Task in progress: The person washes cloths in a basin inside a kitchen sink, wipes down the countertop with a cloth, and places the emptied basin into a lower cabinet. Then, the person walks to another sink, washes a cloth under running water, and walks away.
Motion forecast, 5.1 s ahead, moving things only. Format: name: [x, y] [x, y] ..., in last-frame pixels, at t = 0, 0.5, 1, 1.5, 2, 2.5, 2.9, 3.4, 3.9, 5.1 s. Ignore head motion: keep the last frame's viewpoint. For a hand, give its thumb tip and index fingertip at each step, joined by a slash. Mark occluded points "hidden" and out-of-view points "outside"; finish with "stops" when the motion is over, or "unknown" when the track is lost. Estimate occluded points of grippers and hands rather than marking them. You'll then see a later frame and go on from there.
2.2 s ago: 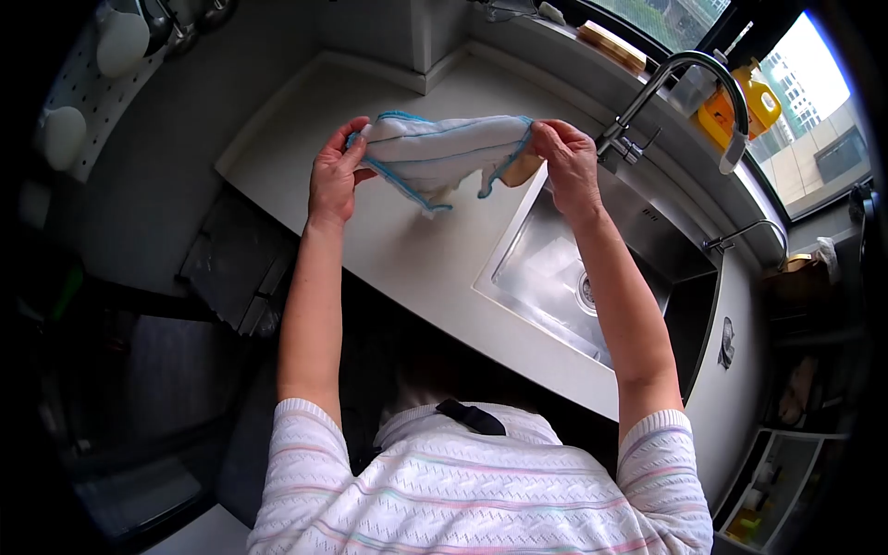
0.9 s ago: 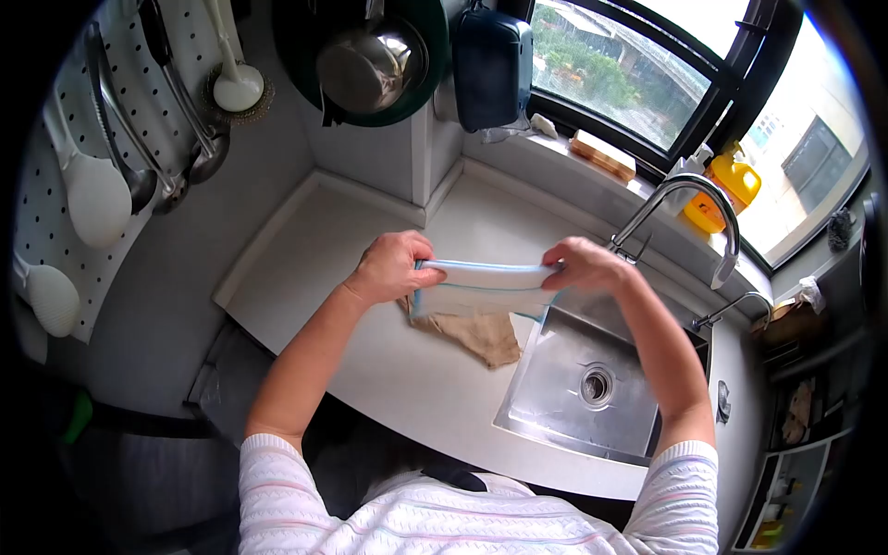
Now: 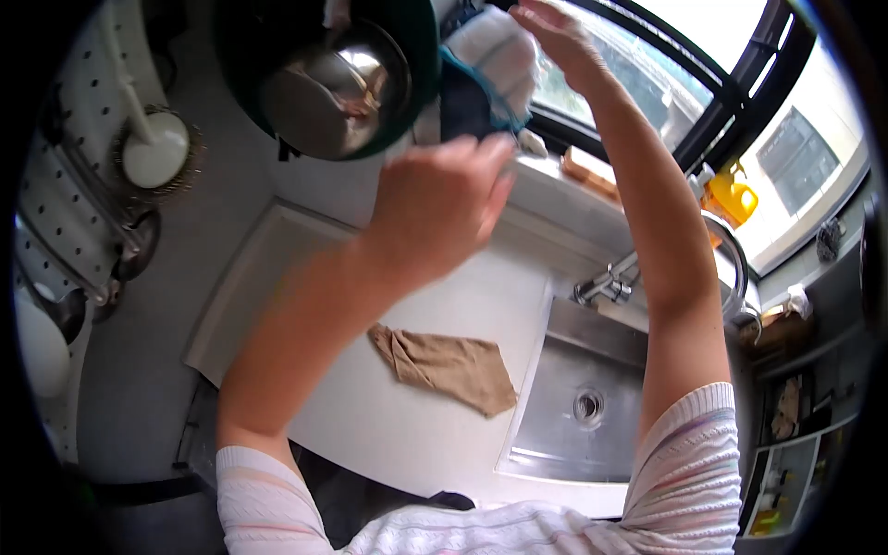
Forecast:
white cloth with blue trim: [493, 58] hidden hidden hidden [600, 89] [600, 89] [600, 89] [600, 89] [600, 89] hidden
brown patterned cloth: [448, 366] [443, 367] [476, 359] [549, 381] [680, 401] [771, 408] [718, 466] [706, 468] stops
brown patterned cloth: [787, 407] [787, 407] [787, 407] [787, 407] [787, 407] [787, 407] [787, 407] [790, 408] [760, 463] [792, 424]
left hand: [504, 183]/[495, 163] [388, 347]/[389, 336] [388, 333]/[397, 305] [509, 352]/[513, 354] [685, 388]/[687, 380] [769, 406]/[773, 401] [731, 444]/[735, 447] [731, 435]/[734, 437] [766, 453]/[781, 425] [792, 412]/[787, 416]
right hand: [512, 13]/[517, 2] [484, 353]/[486, 347] [562, 338]/[555, 334] [633, 373]/[631, 360] [720, 420]/[718, 406] [789, 452]/[803, 435] [757, 473]/[761, 461] [799, 415]/[801, 408] [769, 433]/[767, 432] [808, 431]/[806, 431]

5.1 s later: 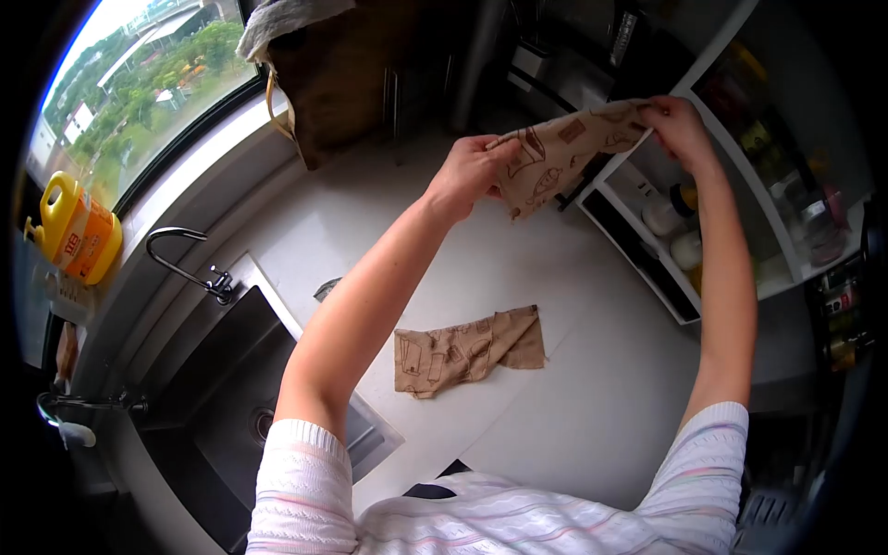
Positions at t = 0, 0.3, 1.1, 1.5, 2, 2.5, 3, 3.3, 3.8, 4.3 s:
brown patterned cloth: [469, 351] [469, 351] [462, 352] [450, 349] [461, 365] [468, 312] [466, 345] [471, 345] [489, 311] [541, 196]
brown patterned cloth: [562, 153] [542, 119] [538, 139] stops
left hand: [519, 142]/[525, 153] [502, 115]/[500, 125] [395, 348]/[397, 331] [410, 383]/[409, 371] [396, 348]/[396, 346] [382, 286]/[395, 291] [440, 325]/[462, 308] [435, 317]/[452, 303] [461, 300]/[455, 282] [421, 282]/[424, 267]
right hand: [643, 115]/[639, 115] [569, 72]/[578, 58] [517, 317]/[513, 313] [509, 355]/[512, 352] [536, 352]/[538, 345] [532, 268]/[520, 280] [487, 327]/[469, 305] [508, 332]/[470, 306] [517, 305]/[497, 284] [559, 144]/[548, 145]

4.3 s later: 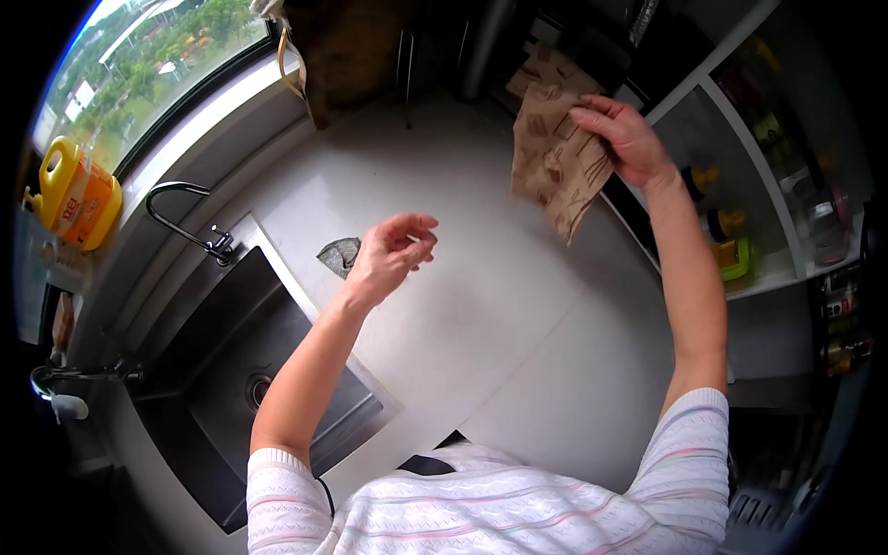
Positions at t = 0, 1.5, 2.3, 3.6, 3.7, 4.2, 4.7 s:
brown patterned cloth: [558, 160] [567, 100] stops
small gray scouring cloth: [340, 257] [410, 315] [328, 356] [210, 436] [174, 424] [276, 385] [60, 194]
left hand: [430, 241]/[434, 226] [392, 302]/[397, 298] [311, 355]/[307, 336] [207, 459]/[196, 439] [184, 467]/[175, 455] [170, 481]/[163, 475] [169, 482]/[163, 475]
right hand: [579, 109]/[567, 110] [433, 308]/[425, 289] [330, 355]/[325, 326] [202, 430]/[209, 430] [165, 420]/[166, 422] [273, 370]/[282, 371] [43, 195]/[50, 185]

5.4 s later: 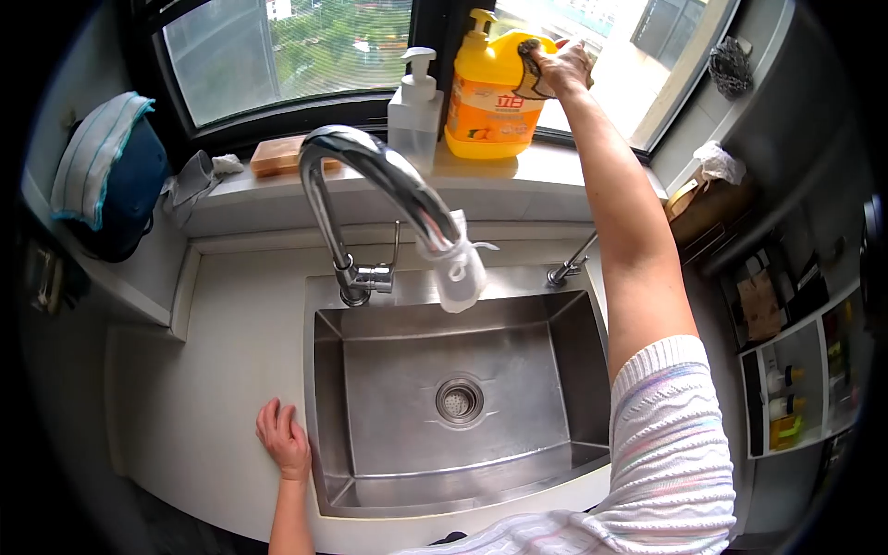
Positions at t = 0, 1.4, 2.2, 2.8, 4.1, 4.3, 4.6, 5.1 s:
left hand: [290, 424]/[290, 410] [289, 421]/[286, 404] [284, 547]/[272, 537] outside outside outside outside outside
right hand: [539, 50]/[564, 45] [581, 422]/[576, 415] [576, 509]/[570, 506] outside outside outside outside outside

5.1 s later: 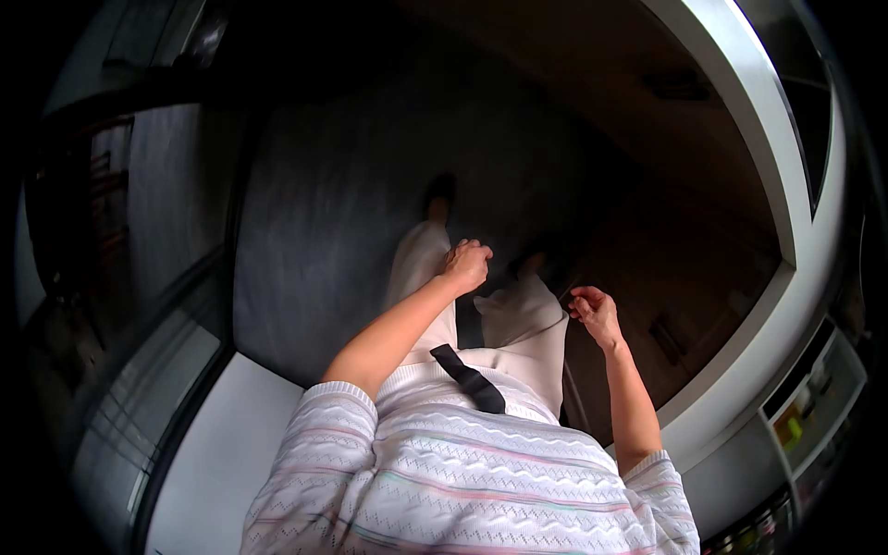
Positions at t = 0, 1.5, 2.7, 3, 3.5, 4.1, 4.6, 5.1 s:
left hand: [481, 262]/[487, 257] [263, 341]/[266, 337] [130, 268]/[132, 267] [133, 279]/[137, 280] [129, 297]/[133, 295] [133, 331]/[136, 330] [139, 352]/[141, 350] [112, 338]/[114, 337]
right hand: [578, 298]/[572, 294] [203, 216]/[204, 214] [97, 123]/[101, 120] [83, 182]/[86, 179] [85, 202]/[88, 198] [80, 262]/[83, 261] [84, 271]/[85, 268] [74, 265]/[76, 263]

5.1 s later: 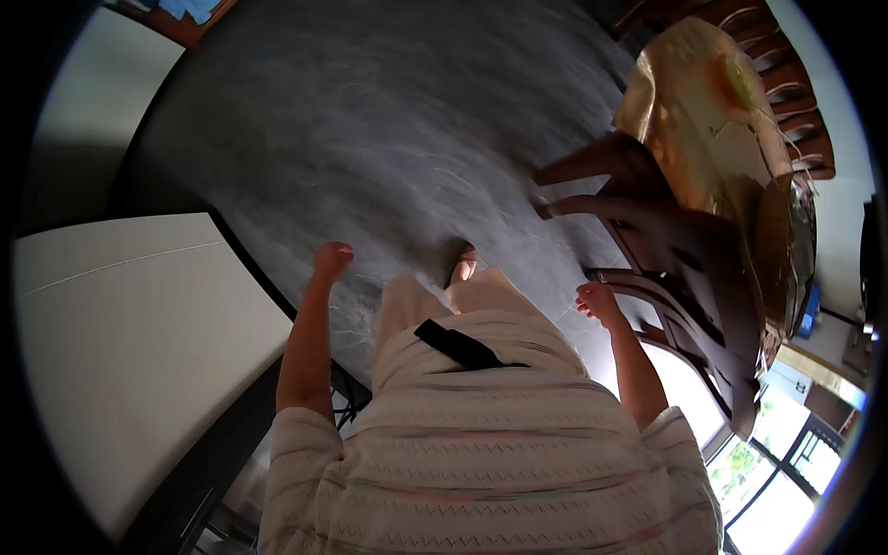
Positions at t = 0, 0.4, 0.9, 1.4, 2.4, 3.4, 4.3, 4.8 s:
left hand: [349, 255]/[349, 250] [340, 225]/[341, 222] [320, 79]/[321, 82] [355, 23]/[354, 28] outside outside outside outside
right hand: [579, 291]/[576, 291] [571, 241]/[568, 243] [548, 140]/[546, 147] [560, 44]/[559, 49] outside outside outside outside

